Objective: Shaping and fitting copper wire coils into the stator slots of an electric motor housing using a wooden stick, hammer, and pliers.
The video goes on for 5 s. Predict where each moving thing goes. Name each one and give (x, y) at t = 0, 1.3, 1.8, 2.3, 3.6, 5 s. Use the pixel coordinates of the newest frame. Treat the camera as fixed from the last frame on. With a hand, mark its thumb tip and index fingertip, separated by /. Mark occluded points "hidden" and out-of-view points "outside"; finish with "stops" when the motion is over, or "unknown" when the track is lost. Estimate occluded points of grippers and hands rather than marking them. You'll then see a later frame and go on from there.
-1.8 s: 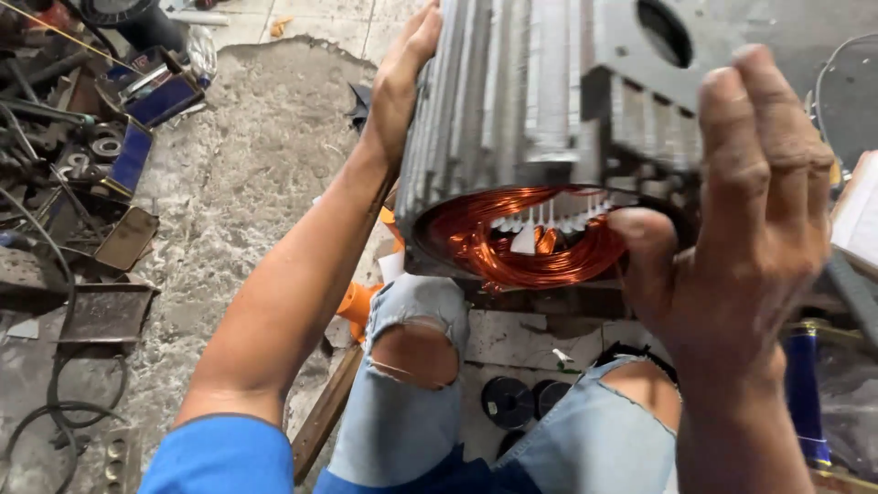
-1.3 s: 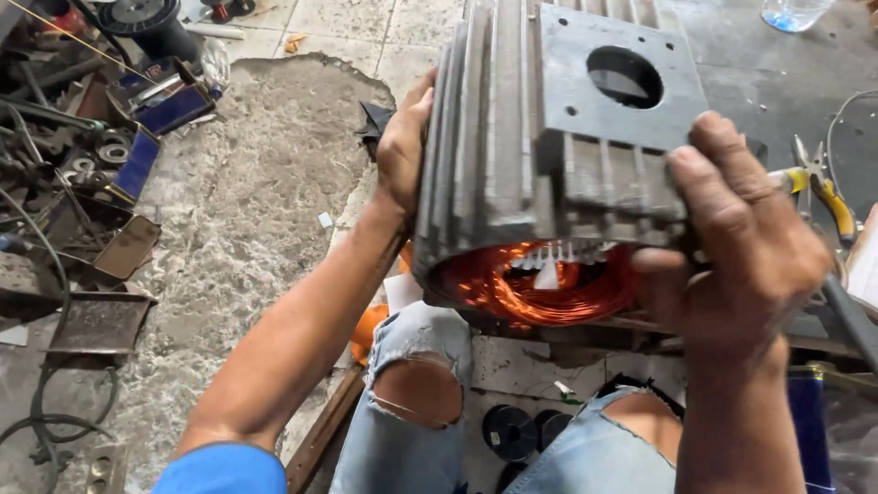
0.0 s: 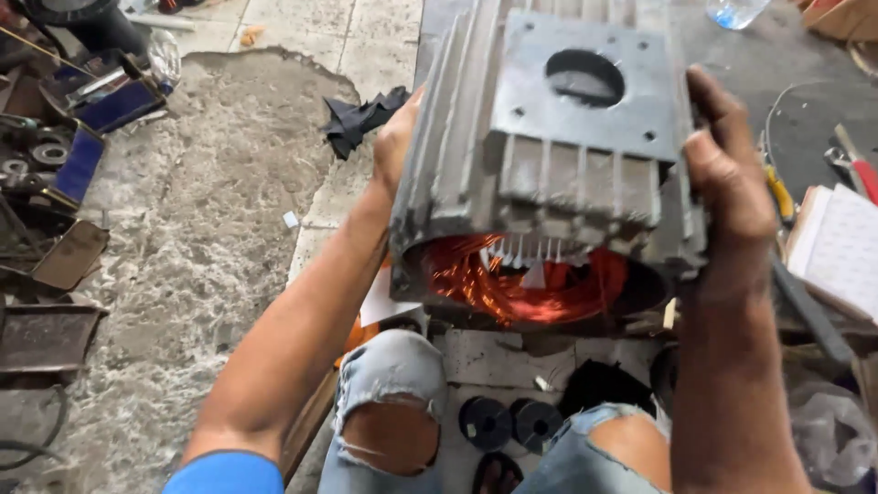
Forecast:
grey finned motor housing with copper coils: (549, 172) (539, 221) (541, 216) (543, 188) stops
left hand: (432, 106)/(442, 64) (517, 315)/(504, 290) (504, 310)/(506, 303) (502, 359)/(522, 327) (531, 329)/(539, 303) (551, 345)/(553, 315)
right hand: (698, 158)/(685, 72) (559, 326)/(558, 293) (565, 320)/(556, 286) (577, 346)/(551, 306) (599, 336)/(578, 306) (623, 393)/(614, 358)

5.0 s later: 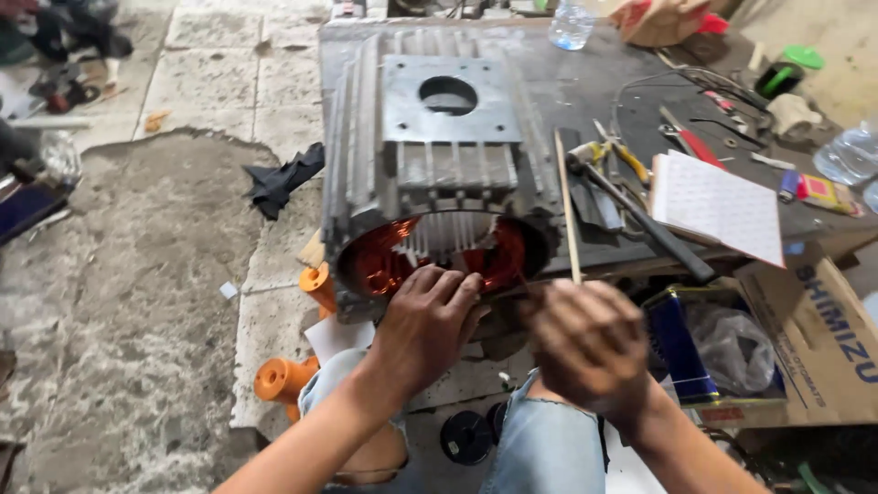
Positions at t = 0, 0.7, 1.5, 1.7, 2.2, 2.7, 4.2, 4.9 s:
hammer with yellow face and dark handle: (634, 213) (635, 189) (593, 339) (577, 333) (551, 370) (573, 363) (465, 343) (472, 339)
left hand: (483, 304)/(477, 278) (499, 294)/(491, 291) (485, 318)/(488, 279) (482, 312)/(484, 281) (473, 336)/(469, 284) (467, 330)/(469, 287) (527, 330)/(533, 291) (524, 320)/(537, 287)
right hand: (542, 319)/(526, 290) (648, 230)/(646, 208) (652, 399)/(613, 341) (639, 388)/(594, 328) (606, 397)/(569, 363) (609, 392)/(599, 391) (483, 406)/(488, 351) (483, 404)/(487, 349)

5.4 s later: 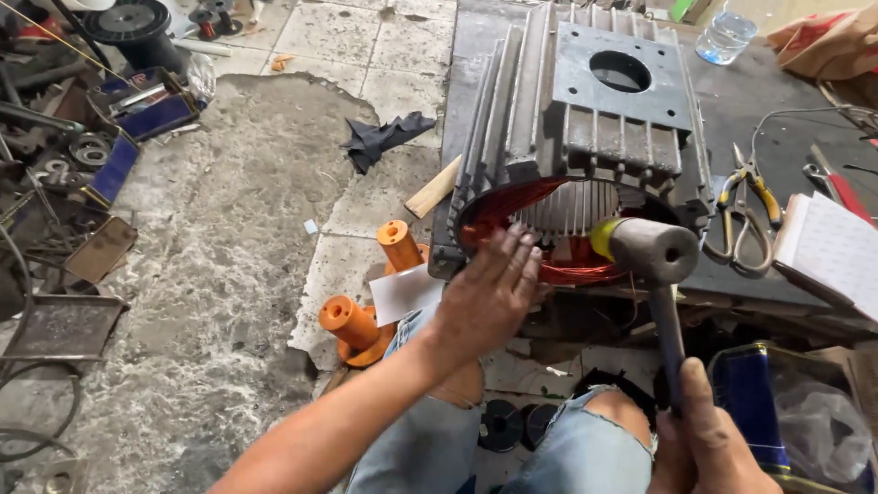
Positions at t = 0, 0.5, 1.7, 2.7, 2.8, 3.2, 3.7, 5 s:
grey finned motor housing with copper coils: (579, 148) (579, 148) (579, 148) (579, 148) (579, 148) (579, 148) (579, 148) (600, 159)
hammer with yellow face and dark handle: (672, 350) (658, 337) (595, 337) (657, 355) (694, 402) (742, 261) (730, 285) (730, 285)
left hand: (542, 292)/(541, 248) (526, 282)/(530, 249) (576, 329)/(596, 284) (560, 312)/(575, 281) (562, 307)/(575, 272) (567, 290)/(566, 263) (575, 286)/(563, 281) (542, 298)/(557, 265)
right hand: (659, 435)/(673, 363) (681, 417)/(665, 344) (625, 409)/(618, 348) (723, 418)/(707, 403) (733, 425)/(747, 474) (749, 286)/(753, 245) (627, 309)/(617, 280) (599, 307)/(590, 273)

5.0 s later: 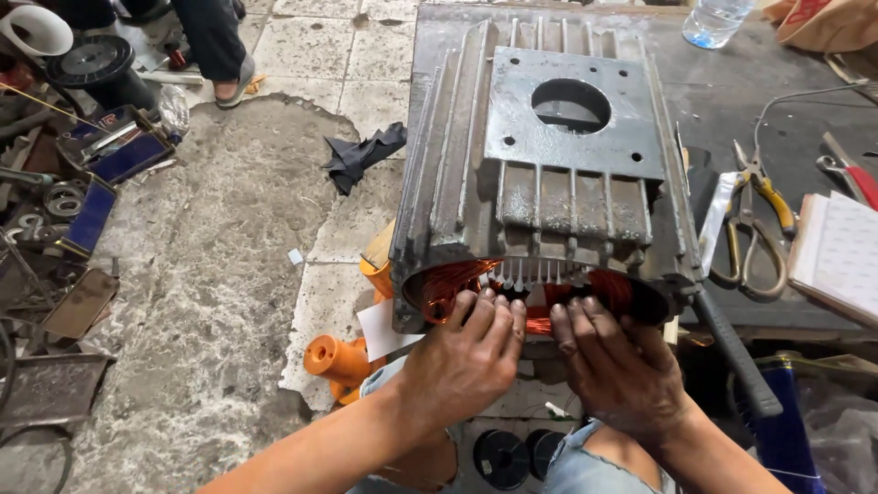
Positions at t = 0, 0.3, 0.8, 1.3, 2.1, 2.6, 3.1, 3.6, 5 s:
grey finned motor housing with copper coils: (549, 178) (550, 162) (561, 178) (532, 181) (538, 198) stops
left hand: (507, 332)/(519, 295) (509, 300)/(511, 291) (511, 340)/(525, 308) (501, 316)/(397, 241) (501, 324)/(408, 288) (569, 294)/(579, 248) (585, 312)/(599, 256) (603, 311)/(603, 265) (632, 342)/(614, 283)
right hand: (571, 338)/(557, 301) (560, 309)/(557, 269) (552, 321)/(559, 292) (565, 329)/(600, 292) (583, 322)/(642, 301) (611, 310)/(623, 305) (625, 307)/(621, 301) (605, 321)/(604, 310) (629, 359)/(642, 323)

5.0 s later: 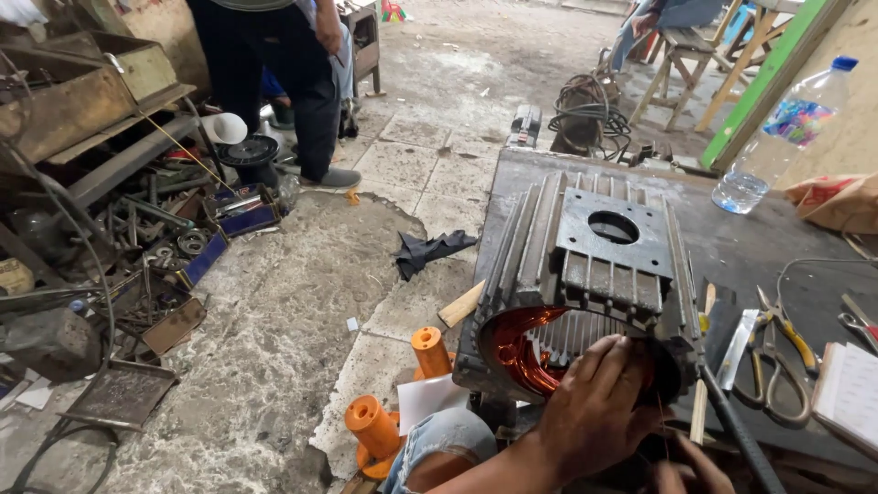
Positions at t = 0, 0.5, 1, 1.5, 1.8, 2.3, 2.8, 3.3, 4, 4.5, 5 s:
large metal scissors: (771, 373) (771, 373) (771, 373) (771, 373) (771, 373) (771, 373) (771, 373) (771, 373) (801, 358) outside outside
loose copper wire strand: (664, 439) (660, 440) (654, 441) (646, 443) (618, 462) (603, 463) hidden hidden (652, 429) (653, 418) (679, 463)
left hand: (662, 406)/(647, 357) (660, 389)/(648, 356) (641, 428)/(649, 426) outside/(673, 478) outside outside outside/(659, 464) (656, 382)/(674, 405) (647, 378)/(668, 408) (653, 443)/(671, 455) outside

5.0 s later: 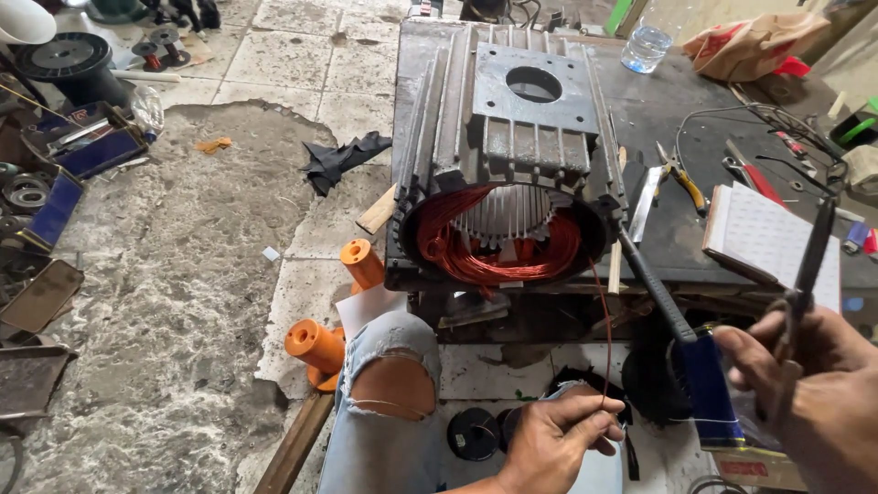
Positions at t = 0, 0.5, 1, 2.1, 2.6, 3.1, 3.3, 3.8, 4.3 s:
large metal scissors: (796, 309) (702, 357) (717, 404) (715, 286) stops
loose copper wire strand: (606, 336) (596, 352) (587, 352) (579, 306) (589, 305) stops
left hand: (604, 418)/(619, 411) (597, 442)/(595, 438) (586, 456)/(597, 447) (487, 302)/(462, 286) (455, 246)/(443, 225) (453, 252)/(439, 231) (451, 255)/(445, 228) (460, 251)/(454, 227) (466, 254)/(456, 226)
right hand: (729, 345)/(754, 340) (663, 376)/(687, 370) (702, 438)/(729, 449) (548, 373)/(555, 334) (576, 352)/(593, 313) (584, 348)/(600, 314) (584, 349)/(604, 312) (526, 352)/(535, 327) (497, 309)/(498, 315)

